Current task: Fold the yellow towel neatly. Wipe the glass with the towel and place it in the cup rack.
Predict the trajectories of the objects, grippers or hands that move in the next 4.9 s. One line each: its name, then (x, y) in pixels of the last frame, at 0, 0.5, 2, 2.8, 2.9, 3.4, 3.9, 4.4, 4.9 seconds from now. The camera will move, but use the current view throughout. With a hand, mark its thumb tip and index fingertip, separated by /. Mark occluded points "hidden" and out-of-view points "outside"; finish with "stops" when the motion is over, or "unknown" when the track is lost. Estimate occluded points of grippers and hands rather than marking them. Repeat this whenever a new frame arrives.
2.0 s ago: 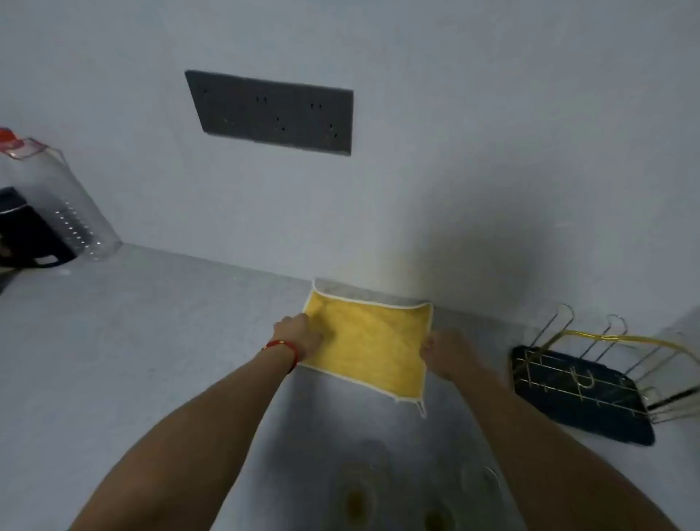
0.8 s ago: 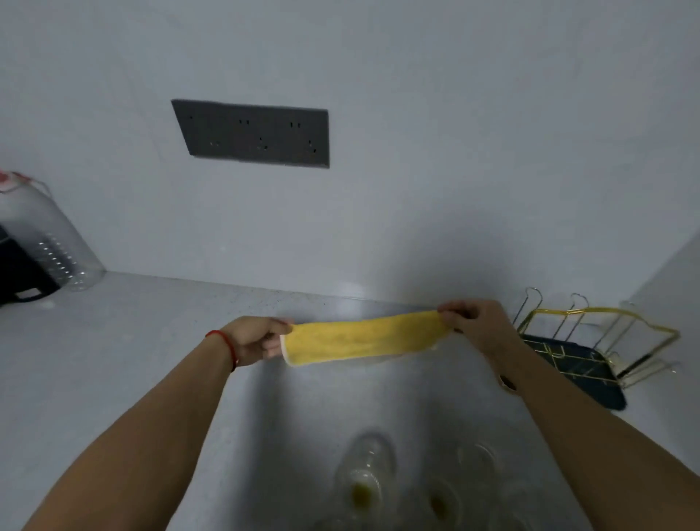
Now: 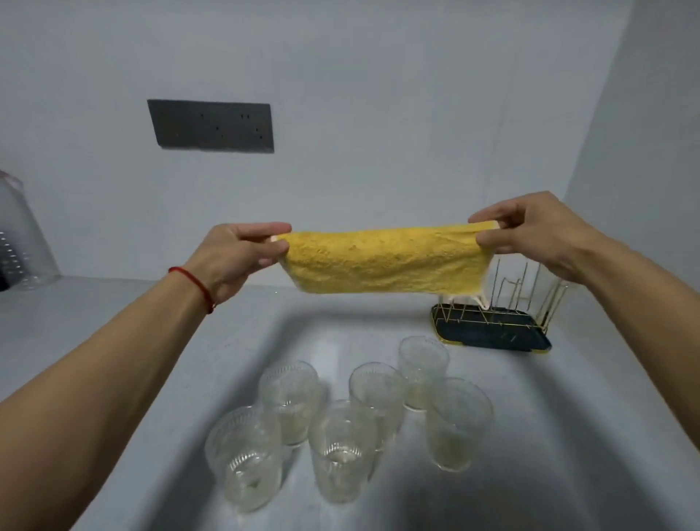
yellow towel with white trim: (385, 261) (488, 378) (595, 526) (566, 430) (552, 423) (566, 447) (574, 444) (583, 444) (587, 448)
clear ribbed drinking glass: (457, 424) (457, 424) (457, 424) (519, 404) (515, 399) (526, 426) (534, 419) (542, 429) (555, 430)
left hand: (287, 251)/(291, 232) (342, 289)/(342, 314) (488, 503)/(423, 427) (558, 459)/(519, 399) (543, 455)/(515, 396) (523, 424)/(530, 437) (545, 435)/(533, 428) (533, 423)/(555, 479) (547, 430)/(562, 498)
right hand: (480, 243)/(470, 226) (675, 353)/(661, 371) (644, 516)/(607, 485) (545, 418)/(537, 399) (532, 411)/(530, 387) (570, 408)/(531, 396) (584, 408)/(552, 390) (598, 418)/(555, 388) (602, 427)/(543, 392)

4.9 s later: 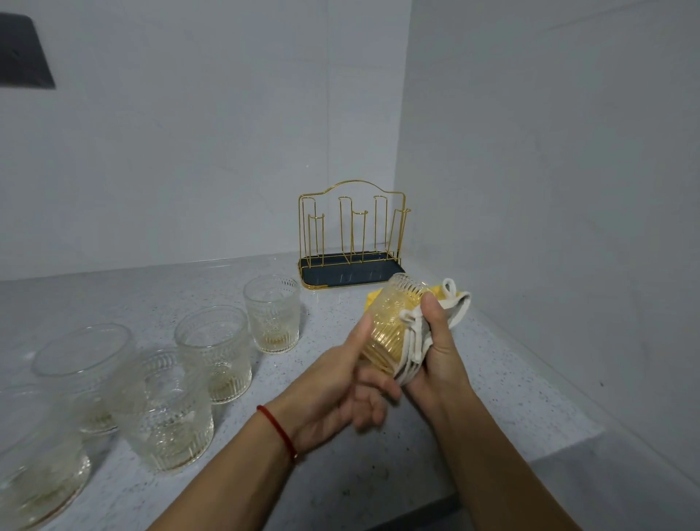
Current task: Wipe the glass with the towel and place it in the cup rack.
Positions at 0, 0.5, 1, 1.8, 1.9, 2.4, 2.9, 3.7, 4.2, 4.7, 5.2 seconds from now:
yellow towel with white trim: (416, 326) (402, 330) (396, 333) (404, 331) (405, 334) (418, 333) (383, 327) (392, 412) (390, 422) (398, 423) (402, 418)
clear ribbed drinking glass: (394, 323) (386, 314) (385, 308) (376, 323) (377, 322) (375, 325) (354, 332) (362, 384) (361, 390) (362, 396) (364, 397)
left hand: (379, 317)/(402, 377) (370, 310)/(387, 361) (364, 307)/(385, 367) (352, 312)/(388, 373) (356, 308)/(374, 363) (355, 321)/(375, 331) (337, 316)/(368, 322) (335, 329)/(348, 349) (336, 334)/(363, 342) (334, 349)/(362, 335) (338, 351)/(368, 336)
right hand: (416, 296)/(384, 295) (392, 303)/(372, 301) (382, 309)/(362, 308) (389, 301)/(386, 294) (397, 296)/(398, 291) (382, 299)/(390, 315) (397, 316)/(384, 300) (369, 393)/(354, 383) (369, 395)/(354, 389) (377, 392)/(355, 381) (376, 396)/(366, 385)

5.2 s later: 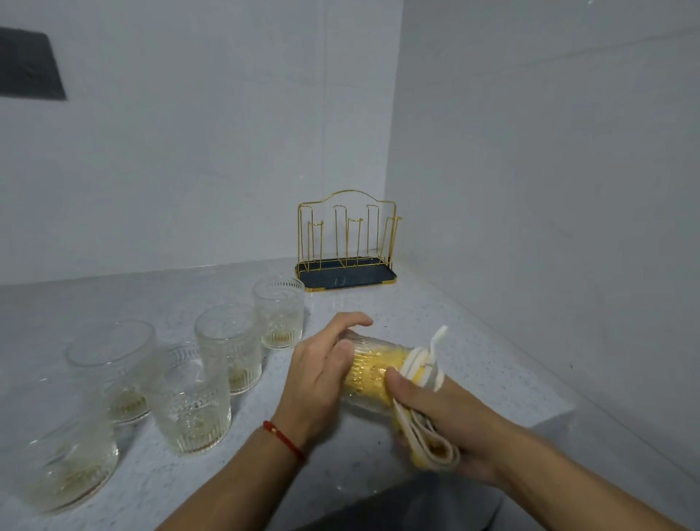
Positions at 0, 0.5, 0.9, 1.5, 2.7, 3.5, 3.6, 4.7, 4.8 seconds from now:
yellow towel with white trim: (407, 392) (405, 396) (397, 389) (403, 389) (455, 372) (411, 345) (400, 349) (402, 364) (401, 364)
clear ribbed drinking glass: (374, 376) (369, 376) (364, 376) (374, 373) (346, 341) (352, 352) (351, 348) (368, 347) (368, 351)
left hand: (349, 339)/(372, 327) (344, 339)/(367, 323) (335, 333)/(366, 330) (344, 339)/(366, 338) (308, 313)/(336, 320) (319, 323)/(342, 334) (321, 323)/(340, 335) (349, 320)/(361, 317) (343, 319)/(361, 336)
right hand: (385, 373)/(373, 368) (376, 375)/(363, 365) (370, 368)/(359, 368) (365, 402)/(365, 370) (472, 340)/(432, 333) (429, 333)/(405, 312) (397, 360)/(374, 329) (397, 338)/(391, 336) (396, 339)/(392, 336)

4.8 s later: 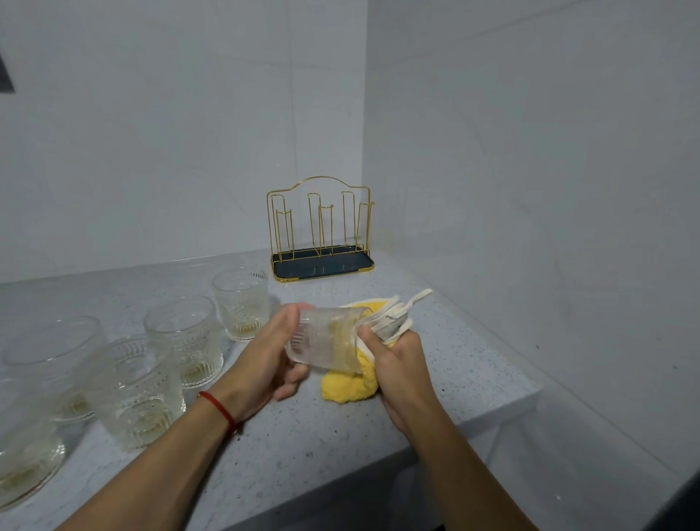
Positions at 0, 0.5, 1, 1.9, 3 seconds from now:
yellow towel with white trim: (364, 350) (367, 350) (368, 349) (369, 348) (370, 334)
clear ribbed drinking glass: (329, 338) (333, 335) (333, 335) (331, 336) (320, 322)
left hand: (300, 307)/(323, 324) (305, 314)/(322, 295) (312, 313)/(323, 300) (303, 309)/(331, 318) (286, 286)/(314, 293)
right hand: (359, 325)/(356, 323) (365, 323)/(364, 321) (365, 321)/(364, 321) (363, 323)/(364, 321) (366, 321)/(370, 306)

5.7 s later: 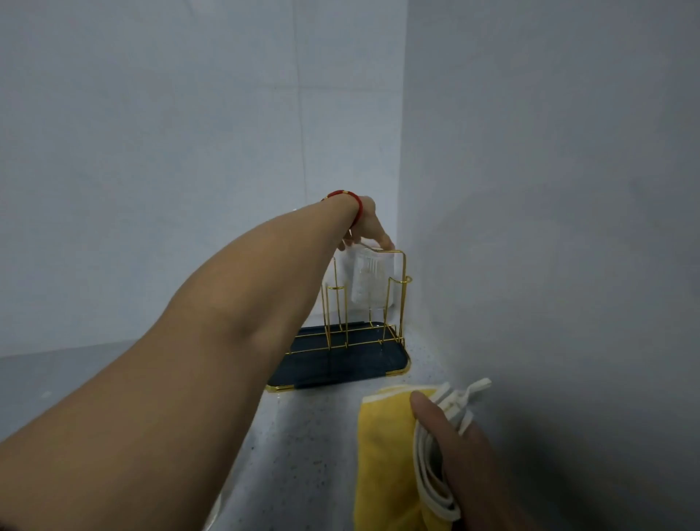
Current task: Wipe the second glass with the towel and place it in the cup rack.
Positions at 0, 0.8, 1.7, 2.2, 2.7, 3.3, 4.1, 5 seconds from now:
yellow towel with white trim: (407, 458) outside (336, 520) outside outside outside outside outside
clear ribbed drinking glass: (371, 277) (361, 298) stops
clear ribbed drinking glass: hidden (153, 520) outside outside outside outside outside outside
left hand: (391, 253)/(362, 241) (191, 515)/(224, 403) (283, 492)/(291, 433) (300, 512)/(313, 508) (299, 515)/(322, 530) outside (293, 518)/outside (307, 521)/outside
right hand: (410, 397)/(424, 424) outside/(432, 492) (308, 502)/(331, 427) (329, 520)/(351, 444) (390, 510)/(360, 458) (430, 492)/(364, 470) (428, 496)/(359, 467) outside/(347, 463)

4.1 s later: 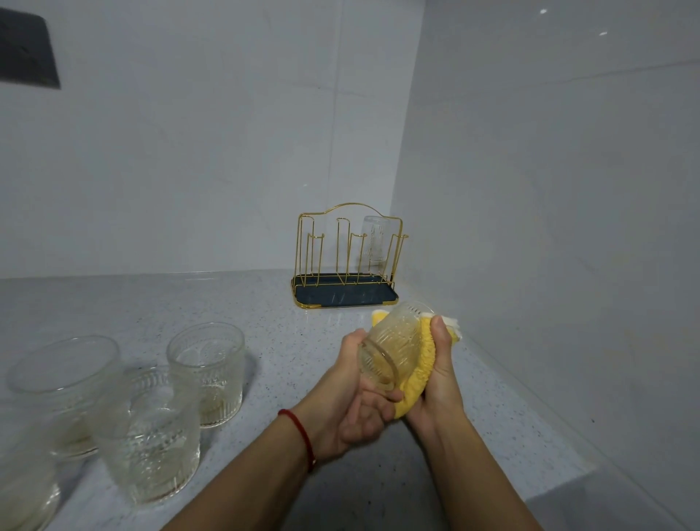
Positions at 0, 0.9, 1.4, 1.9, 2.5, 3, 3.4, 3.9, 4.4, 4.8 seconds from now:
yellow towel with white trim: (417, 359) (405, 361) (409, 362) (398, 355) (417, 360) (411, 350) (376, 376) (380, 394) (404, 392) (407, 420)
clear ribbed drinking glass: (393, 347) (391, 340) (393, 336) (396, 327) (382, 347) (376, 351) (345, 358) (371, 377) (394, 380) (398, 401)
left hand: (366, 327)/(400, 406) (374, 327)/(389, 388) (367, 321)/(404, 380) (373, 321)/(389, 375) (374, 342)/(358, 368) (356, 335)/(376, 343) (329, 336)/(346, 364) (339, 333)/(363, 358) (355, 328)/(387, 366) (351, 324)/(397, 339)
right hand: (431, 317)/(387, 323) (405, 323)/(378, 325) (399, 327)/(372, 326) (386, 329)/(376, 320) (422, 313)/(401, 316) (423, 286)/(415, 337) (362, 428)/(360, 353) (364, 484)/(340, 395) (368, 466)/(362, 420) (416, 423)/(372, 381)

